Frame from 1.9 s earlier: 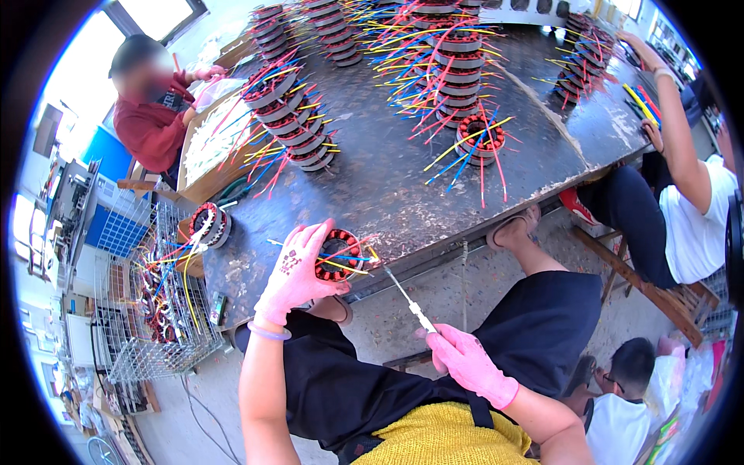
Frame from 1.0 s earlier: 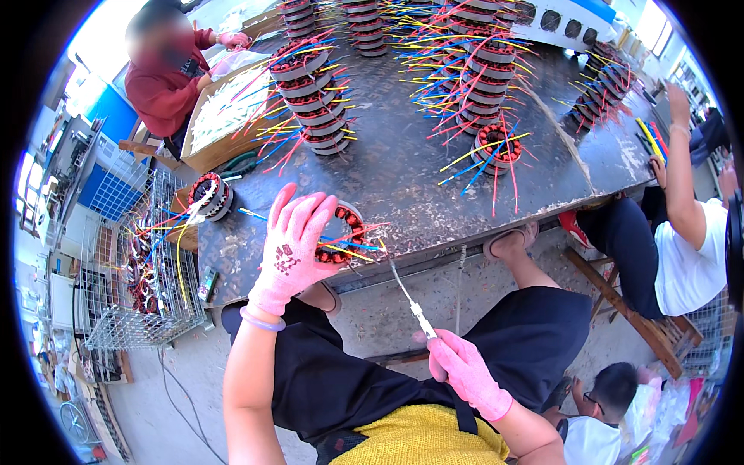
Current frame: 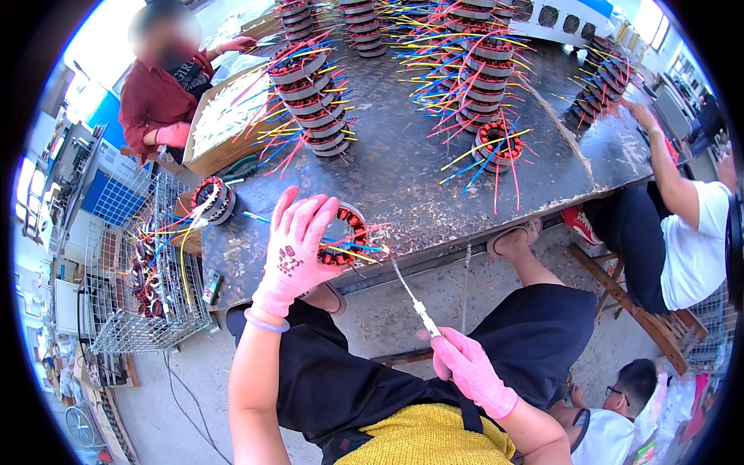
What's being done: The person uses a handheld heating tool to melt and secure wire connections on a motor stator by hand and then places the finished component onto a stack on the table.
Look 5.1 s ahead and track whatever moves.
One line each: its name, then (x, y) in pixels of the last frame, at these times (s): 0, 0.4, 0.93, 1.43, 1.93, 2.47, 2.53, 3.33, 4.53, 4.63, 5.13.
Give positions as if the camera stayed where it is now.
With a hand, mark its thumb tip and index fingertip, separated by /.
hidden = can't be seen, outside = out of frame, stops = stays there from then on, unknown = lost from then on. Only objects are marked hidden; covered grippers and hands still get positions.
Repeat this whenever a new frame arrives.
red-wound motor stator with colored leads: (337, 236) (335, 237) (338, 243) (329, 231) (331, 231) (330, 231) (330, 231) (331, 232) (328, 235) (332, 242) (339, 252)
handheld heating torch: (425, 317) (435, 313) (454, 307) (428, 322) (426, 324) (424, 324) (425, 324) (424, 324) (438, 315) (452, 311) (447, 310)
left hand: (343, 260)/(335, 201) (346, 270)/(328, 199) (357, 282)/(330, 204) (344, 255)/(319, 193) (345, 253)/(322, 194) (344, 253)/(321, 194) (344, 253)/(322, 193) (342, 255)/(320, 195) (346, 266)/(315, 194) (351, 279)/(320, 200) (343, 289)/(339, 216)
right hand: (435, 341)/(419, 338) (445, 336)/(428, 332) (464, 333)/(447, 329) (443, 344)/(421, 345) (439, 346)/(418, 345) (438, 347)/(417, 347) (438, 346)/(417, 346) (438, 346)/(417, 346) (453, 337)/(431, 337) (464, 333)/(443, 333) (457, 334)/(442, 326)

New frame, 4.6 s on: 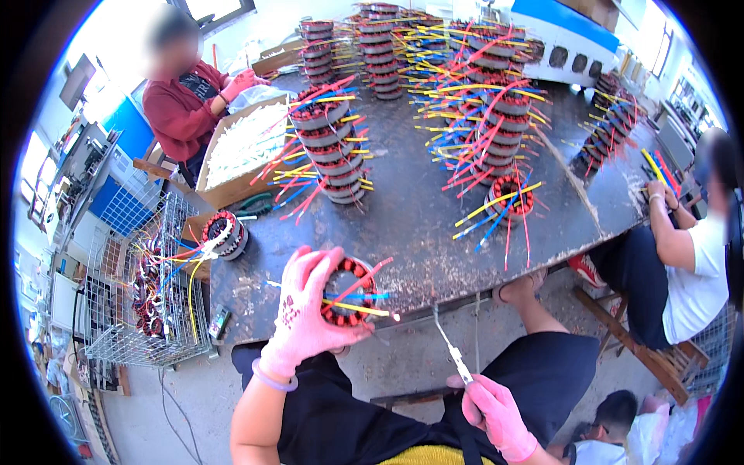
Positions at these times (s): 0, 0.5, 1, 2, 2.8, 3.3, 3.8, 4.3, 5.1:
handheld heating torch: (459, 363) (454, 360) (438, 360) (432, 362) stops
left hand: (363, 330)/(337, 252) (353, 337)/(353, 266) (344, 332)/(362, 270) (343, 329)/(358, 269) stops
right hand: (470, 384)/(450, 382) (463, 384)/(448, 375) (449, 383)/(434, 379) (443, 384)/(428, 380) (441, 384)/(428, 378) unknown

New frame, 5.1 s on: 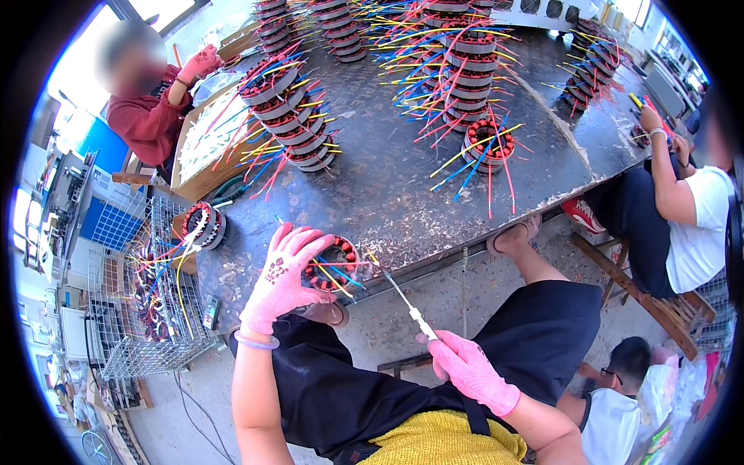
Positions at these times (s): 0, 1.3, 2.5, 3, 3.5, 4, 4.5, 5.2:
red-wound motor stator with colored leads: (330, 264) (330, 265) (320, 274) (247, 52) (261, 61) (264, 59) (264, 59) (269, 63)
handheld heating torch: (422, 323) (420, 322) (488, 306) (500, 291) (500, 291) (523, 293) (532, 285) (546, 269)
left hand: (328, 299)/(331, 238) (331, 300)/(333, 237) (329, 317)/(311, 217) (251, 83)/(230, 52) (267, 94)/(248, 59) (263, 145)/(229, 127) (339, 156)/(283, 157) (325, 157)/(281, 149)
right hand: (433, 345)/(419, 340) (432, 344)/(419, 342) (496, 333)/(475, 328) (508, 314)/(501, 334) (512, 312)/(505, 337) (528, 319)/(507, 320) (538, 310)/(520, 315) (552, 290)/(545, 316)

